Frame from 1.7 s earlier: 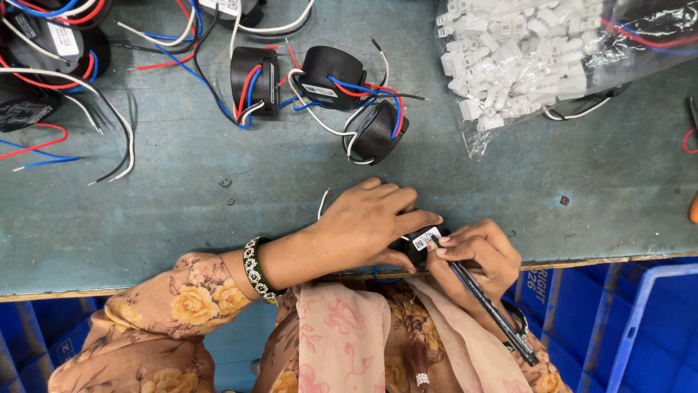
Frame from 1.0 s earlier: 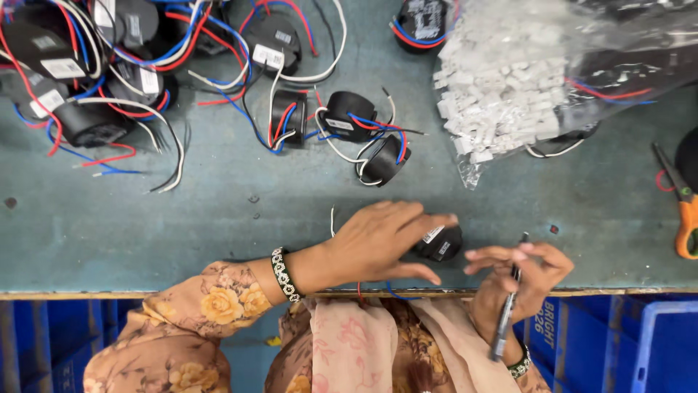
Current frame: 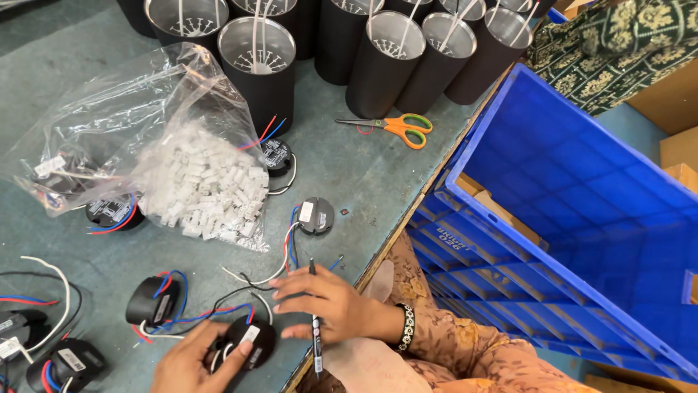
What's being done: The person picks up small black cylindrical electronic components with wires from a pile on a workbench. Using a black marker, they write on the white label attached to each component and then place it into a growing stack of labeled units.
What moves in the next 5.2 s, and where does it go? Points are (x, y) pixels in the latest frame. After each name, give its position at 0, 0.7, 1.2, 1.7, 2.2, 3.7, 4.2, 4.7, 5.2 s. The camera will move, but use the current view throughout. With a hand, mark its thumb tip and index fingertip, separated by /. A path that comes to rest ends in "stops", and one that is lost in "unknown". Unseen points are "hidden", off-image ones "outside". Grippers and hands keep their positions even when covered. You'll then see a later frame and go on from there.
black marker pen: (315, 322) (291, 334) (289, 339) (292, 322) (292, 333) (325, 198) (357, 214) (326, 332) (321, 345)
black round wired component: (315, 215) (315, 215) (315, 215) (315, 215) (315, 215) (310, 220) (306, 228) stops
black round wired component: (246, 343) (254, 342) (265, 338) (258, 335) (264, 338) (252, 345) (240, 347) (262, 356) (267, 358)
left hand: (248, 344)/(236, 328) (245, 330)/(220, 313) (234, 330)/(223, 310) (250, 325)/(246, 313) (243, 325)/(246, 314) (237, 333)/(238, 322) (244, 376)/(222, 324) (280, 391)/(228, 337) outside/(237, 349)
right hand: (285, 339)/(280, 310) (271, 369)/(249, 319) (267, 370)/(254, 317) (276, 363)/(259, 306) (279, 363)/(257, 308) (297, 200)/(295, 199) (353, 199)/(330, 192) (279, 335)/(285, 329) (273, 355)/(282, 351)

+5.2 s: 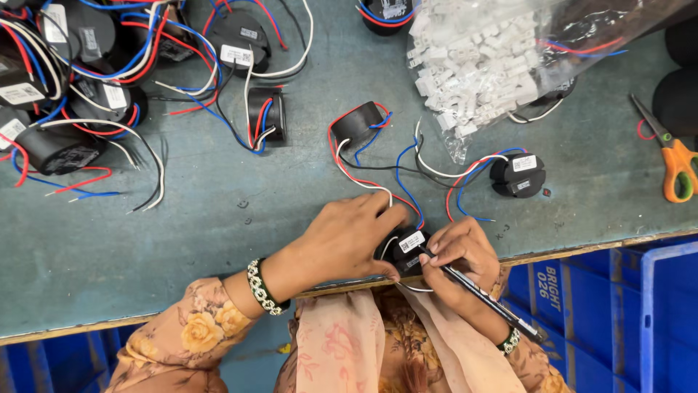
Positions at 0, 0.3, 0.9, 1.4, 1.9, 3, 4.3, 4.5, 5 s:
black marker pen: (482, 295) (466, 302) (456, 306) (453, 302) (453, 302) (455, 301) stops
black round wired component: (408, 250) (398, 252) (394, 248) (394, 249) hidden (393, 249) stops
right hand: (422, 255)/(439, 263) (408, 263)/(424, 269) (398, 265)/(413, 267) (398, 260)/(413, 265) (398, 261)/(412, 263) (402, 259)/(415, 262) stops

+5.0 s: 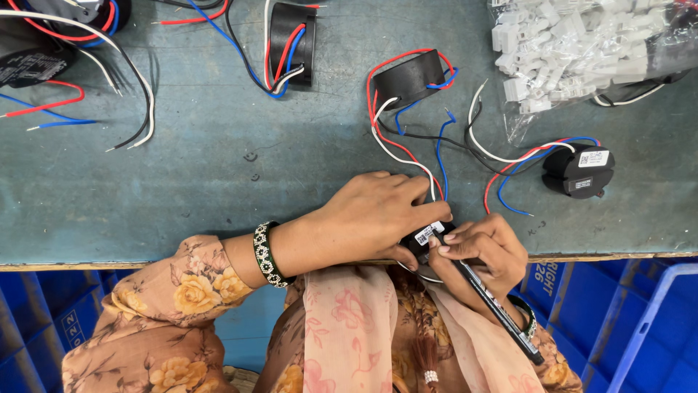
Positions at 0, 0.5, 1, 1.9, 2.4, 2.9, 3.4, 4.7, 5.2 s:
black marker pen: (489, 298) (493, 298) (489, 297) (523, 303) (472, 293) (520, 248) (610, 277) (471, 282) (470, 279)
black round wired component: (428, 238) (428, 237) (428, 239) (432, 243) (433, 240) (531, 192) (535, 186) stops
black round wired component: (408, 79) (408, 79) (408, 79) (408, 79) (408, 79) (406, 127) (431, 195) (419, 212) (421, 212)
left hand: (408, 272)/(441, 216) (409, 272)/(441, 217) (409, 273)/(441, 218) (408, 276)/(452, 215) (419, 137)/(401, 53) (411, 139)/(386, 116) (395, 224)/(439, 160) (403, 241)/(443, 194) (405, 241)/(440, 195)
right hand: (433, 243)/(450, 251) (433, 248)/(451, 252) (432, 246)/(448, 249) (492, 250)/(499, 250) (420, 284)/(430, 238) (506, 213)/(522, 190) (629, 254)/(568, 216) (417, 228)/(429, 229) (417, 228)/(428, 224)

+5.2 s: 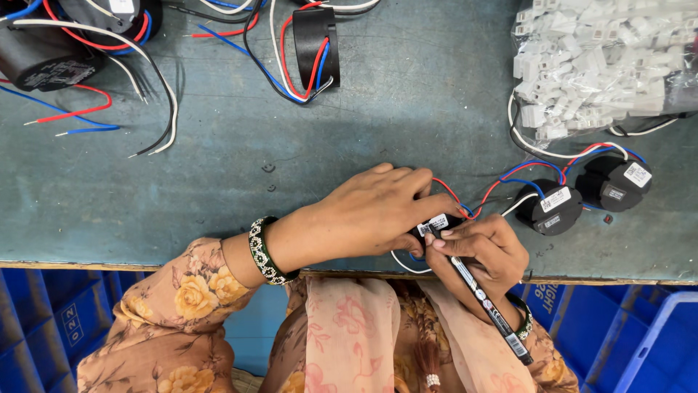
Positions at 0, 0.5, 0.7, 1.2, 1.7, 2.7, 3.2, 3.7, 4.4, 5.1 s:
black marker pen: (481, 297) (485, 300) (488, 299) (487, 298) (490, 298) (489, 295) (491, 297) (492, 295) (514, 304) (551, 372)
black round wired component: (435, 227) (437, 227) (438, 226) (439, 227) (439, 226) (439, 227) (439, 227) (440, 227) (442, 233) (579, 218)
right hand: (429, 242)/(442, 239) (431, 242)/(443, 241) (432, 243)/(447, 243) (434, 240)/(448, 238) (436, 242)/(450, 239) (437, 240)/(451, 238) (439, 240)/(453, 238) (440, 238)/(453, 237) (465, 250)/(482, 258) (531, 317)/(544, 326)

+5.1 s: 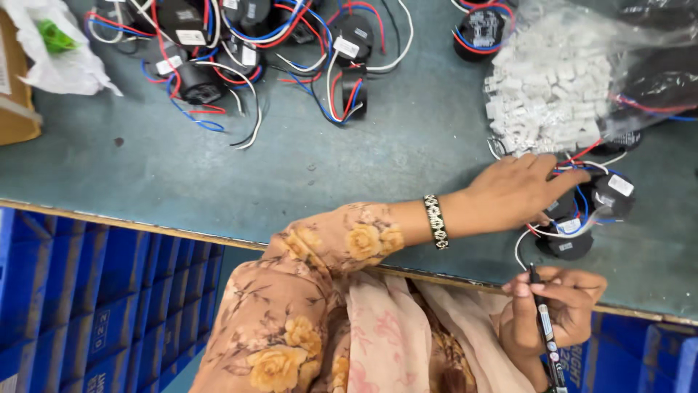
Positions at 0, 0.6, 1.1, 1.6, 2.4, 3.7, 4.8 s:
black marker pen: (546, 327) (498, 265) (458, 222) (465, 238) (470, 243) (474, 248) (477, 259)
black round wired component: (353, 93) (401, 139) (435, 194) (430, 207) (429, 207) (435, 210) (444, 219)
black round wired component: (351, 38) (351, 38) (379, 25) (466, 163) stops
black round wired component: hidden outside outside outside (429, 105) (461, 144) (461, 144)
black round wired component: (480, 33) (480, 33) (480, 33) (480, 33) (480, 33) (463, 36) (452, 83)
left hand: (547, 222)/(588, 171) (404, 132)/(388, 122) (391, 52)/outside (470, 38)/(452, 30) (417, 108)/(401, 41) (459, 30)/outside (464, 108)/(472, 61)
right hand: (526, 280)/(537, 288) (466, 228)/(470, 214) (413, 224)/(454, 177) (427, 233)/(458, 199) (430, 238)/(455, 208) (431, 244)/(463, 211) (433, 237)/(463, 214)

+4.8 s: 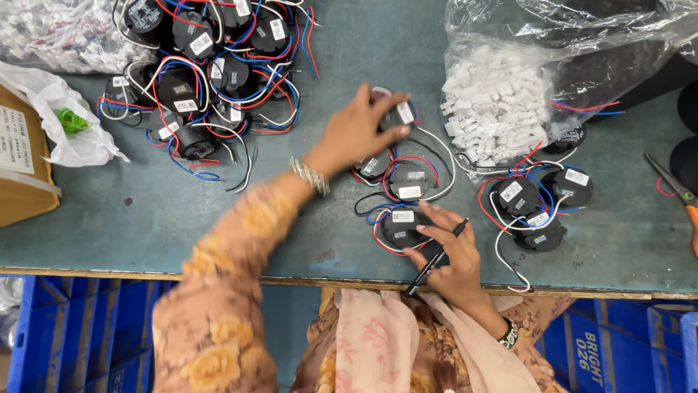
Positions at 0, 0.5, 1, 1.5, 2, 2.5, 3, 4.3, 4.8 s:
black marker pen: (437, 258) (462, 251) (462, 233) (430, 255) (428, 256) (428, 253) (431, 254) stops
black round wired component: (405, 227) (423, 229) (422, 243) hidden hidden hidden hidden hidden hidden
black round wired component: (372, 164) (365, 207) (367, 199) (350, 190) (349, 190) (350, 189) (352, 189) (352, 191) hidden
black round wired component: (396, 115) (394, 175) stops
left hand: (408, 132)/(407, 95) (379, 208)/(382, 153) (379, 248)/(398, 200) (375, 252)/(393, 203) (379, 244)/(391, 201) stops
right hand: (398, 245)/(417, 219) (434, 260)/(444, 220) (428, 221)/(426, 213) (390, 236)/(397, 233) (391, 238)/(401, 234) (390, 235)/(401, 232) (392, 237)/(402, 233) (396, 235)/(404, 230) (398, 235)/(405, 229)

